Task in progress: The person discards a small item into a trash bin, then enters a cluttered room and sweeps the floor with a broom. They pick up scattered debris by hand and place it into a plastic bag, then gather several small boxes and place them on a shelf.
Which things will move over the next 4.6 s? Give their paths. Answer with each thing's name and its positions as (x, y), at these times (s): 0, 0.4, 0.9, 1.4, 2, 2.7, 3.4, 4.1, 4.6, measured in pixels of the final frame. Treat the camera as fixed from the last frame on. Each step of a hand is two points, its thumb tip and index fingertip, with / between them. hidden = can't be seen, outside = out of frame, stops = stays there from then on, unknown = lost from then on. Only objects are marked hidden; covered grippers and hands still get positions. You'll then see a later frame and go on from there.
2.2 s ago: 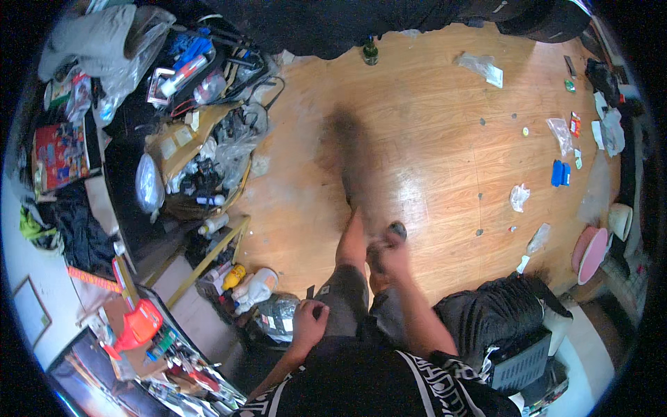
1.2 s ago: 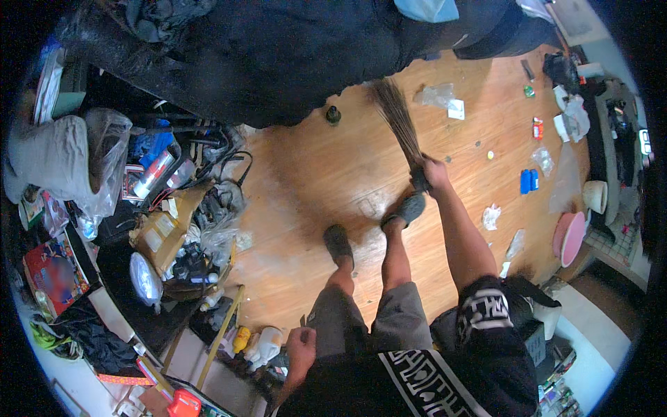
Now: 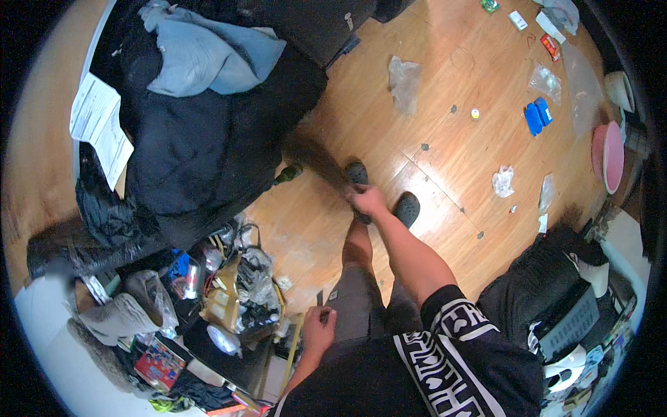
stick broom: (328, 172) (479, 127) (335, 163) (429, 157) (339, 222) (444, 162) (463, 185) (464, 304) (523, 156)
small clear plastic wrapper: (404, 83) (489, 65) (497, 43) stops
crumpled white plastic scrap: (503, 181) (503, 181) (503, 181) (503, 181) (503, 181) (503, 181) (503, 181) (503, 181) (539, 129)
left hand: (334, 313)/(329, 311) (311, 293)/(307, 292) (301, 283)/(297, 283) (302, 281)/(299, 281) (306, 281)/(302, 280) (306, 282)/(302, 280) (304, 271)/(296, 270) (397, 228)/(386, 224) (465, 202)/(452, 199)
right hand: (348, 194)/(356, 187) (478, 162)/(483, 161) (353, 202)/(364, 197) (422, 205)/(433, 199) (392, 260)/(394, 246) (439, 204)/(448, 199) (453, 184)/(448, 185) (440, 311)/(440, 311) (510, 176)/(497, 172)

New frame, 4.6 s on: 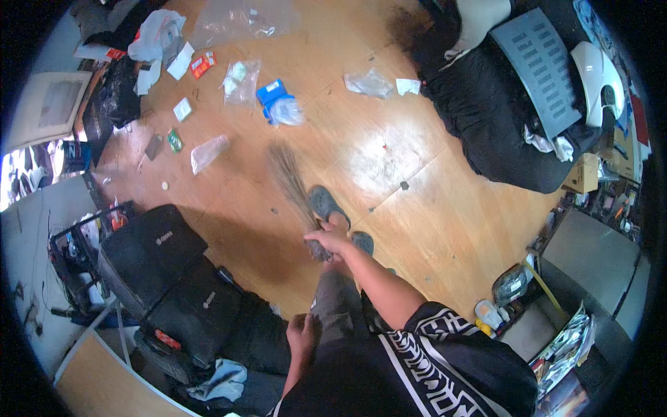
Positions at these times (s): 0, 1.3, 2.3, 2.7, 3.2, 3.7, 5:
stick broom: (297, 198) (374, 116) (265, 122) (266, 62) (262, 40) (362, 20) (202, 31)
large clear plastic bag: (245, 20) (245, 20) (245, 20) (245, 20) (229, 21) (223, 26) (223, 26)
blue plastic case: (274, 99) (274, 99) (274, 99) (190, 81) (196, 91) stops
crumpled white plastic scrap: (287, 111) (255, 76) (255, 76) hidden hidden hidden hidden
crumpled clear plastic wrapper: (368, 83) (346, 77) (261, 54) (238, 37) (228, 63) (221, 84) (221, 84)
clear plastic packet: (241, 81) (241, 81) (241, 81) (189, 54) (179, 57) stops
left hand: (312, 316)/(312, 317) (322, 292)/(316, 295) (267, 231)/(267, 237) (255, 212)/(257, 222) (265, 167)/(260, 178) (282, 82)/(272, 92) (215, 32)/(226, 35)
right hand: (310, 237)/(311, 235) (378, 158)/(379, 151) (260, 156)/(269, 148) (299, 87)/(305, 81) (269, 61)/(272, 57) (412, 47)/(405, 38) (296, 15)/(302, 21)

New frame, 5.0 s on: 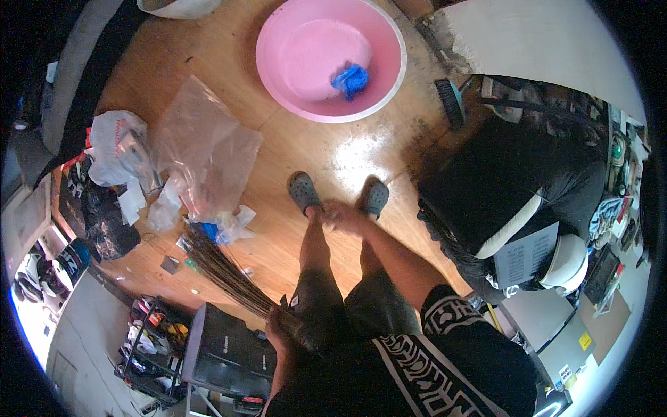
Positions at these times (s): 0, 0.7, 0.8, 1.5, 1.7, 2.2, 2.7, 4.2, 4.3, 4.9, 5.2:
stick broom: (240, 287) (260, 277) (262, 276) (273, 259) (275, 260) (287, 238) (320, 173) (257, 103) stops
pink plastic basin: (331, 57) (353, 91) (358, 93) (428, 122) stops
left hand: (270, 311)/(281, 310) (327, 321)/(321, 318) (329, 319)/(323, 315) (341, 312)/(336, 310) (344, 310)/(337, 307) (361, 305)/(343, 297) (306, 294)/(301, 289) (248, 208)/(253, 206) (255, 215)/(259, 212) (338, 267)/(336, 265) (338, 265)/(335, 264)
right hand: (322, 221)/(322, 204) (374, 115)/(376, 112) (389, 130)/(393, 126) (361, 245)/(367, 232) (359, 252)/(359, 245) (348, 313)/(335, 290) (363, 247)/(364, 219) (341, 192)/(345, 166) (334, 199)/(333, 174) (276, 176)/(263, 169) (260, 136)/(252, 139)

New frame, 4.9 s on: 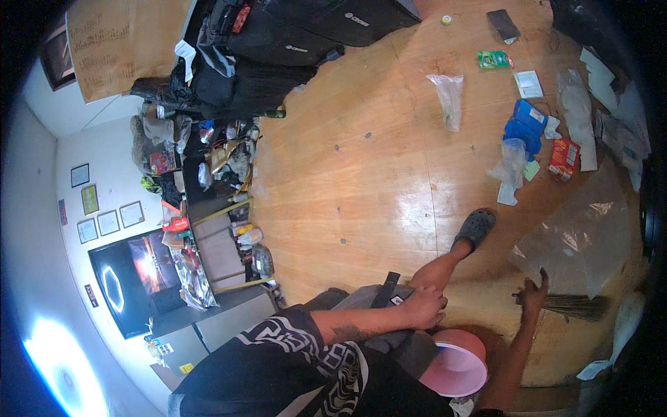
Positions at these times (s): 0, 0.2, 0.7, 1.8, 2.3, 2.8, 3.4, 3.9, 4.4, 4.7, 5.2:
large clear plastic bag: (578, 238) (578, 238) (547, 263) (312, 209) (286, 141) (233, 48) (257, 12) (259, 8) (247, 6) stops
left hand: (439, 315)/(438, 306) (442, 320)/(441, 308) (446, 326)/(445, 306) (231, 257)/(239, 239) (217, 145)/(232, 138) (191, 63)/(197, 68) (237, 17)/(239, 17) (232, 15)/(239, 22) (242, 39)/(236, 35) (285, 63)/(289, 62) outside
right hand: (528, 282)/(539, 270) (554, 282)/(558, 272) (524, 288)/(533, 282) (307, 220)/(284, 145) (239, 140)/(245, 125) (202, 53)/(205, 27) (296, 91)/(314, 97) (290, 152)/(301, 159) (387, 153)/(393, 156) (413, 148)/(420, 153) (380, 180)/(378, 185)

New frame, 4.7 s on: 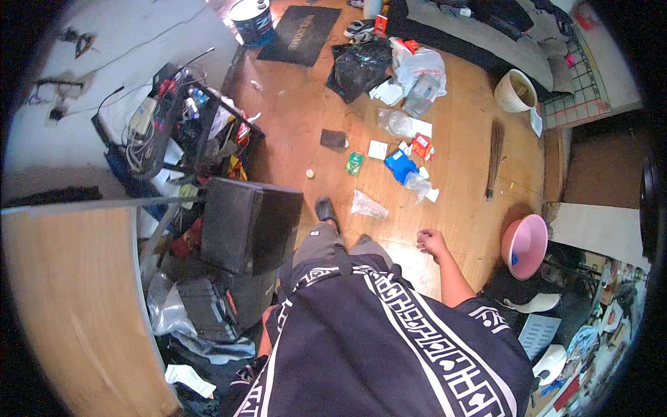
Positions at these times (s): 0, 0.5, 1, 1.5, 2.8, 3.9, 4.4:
left hand: (280, 306)/(278, 304) (259, 180)/(260, 186) (296, 164)/(295, 170) (386, 118)/(379, 124) (476, 127)/(479, 132) (494, 88)/(488, 97) (484, 85)/(479, 90)
right hand: (419, 235)/(418, 234) (434, 254)/(433, 258) (423, 257)/(425, 253) (506, 191)/(504, 193) (477, 10)/(474, 12) (462, 54)/(452, 52) (437, 71)/(434, 69)

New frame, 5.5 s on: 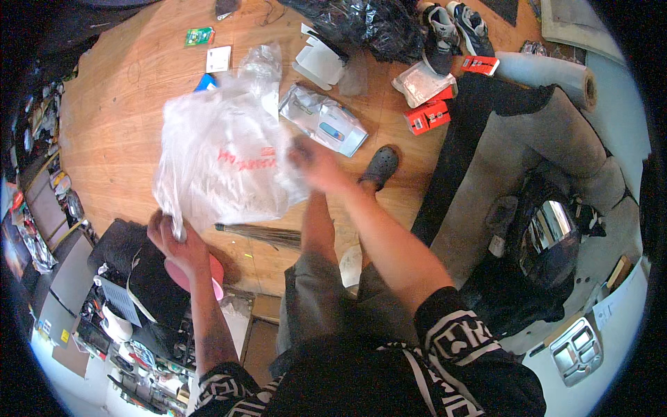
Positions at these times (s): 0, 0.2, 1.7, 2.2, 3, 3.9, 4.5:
white plastic bag with red print: (227, 156) (206, 181) (256, 162) (242, 140) (209, 165) (258, 180) (307, 139)
silver plastic package: (323, 119) (323, 119) (333, 121) (413, 131) (341, 194) (276, 161) (305, 135)
left hand: (182, 214)/(171, 209) (216, 224)/(208, 220) (238, 173)/(233, 171) (226, 133)/(221, 143) (300, 250)/(291, 230) (258, 237)/(248, 229) (326, 171)/(323, 165)
right hand: (296, 159)/(299, 144) (277, 181)/(288, 162) (346, 132)/(352, 130) (474, 161)/(475, 148) (345, 189)/(341, 192) (314, 173)/(317, 155) (426, 120)/(442, 122)

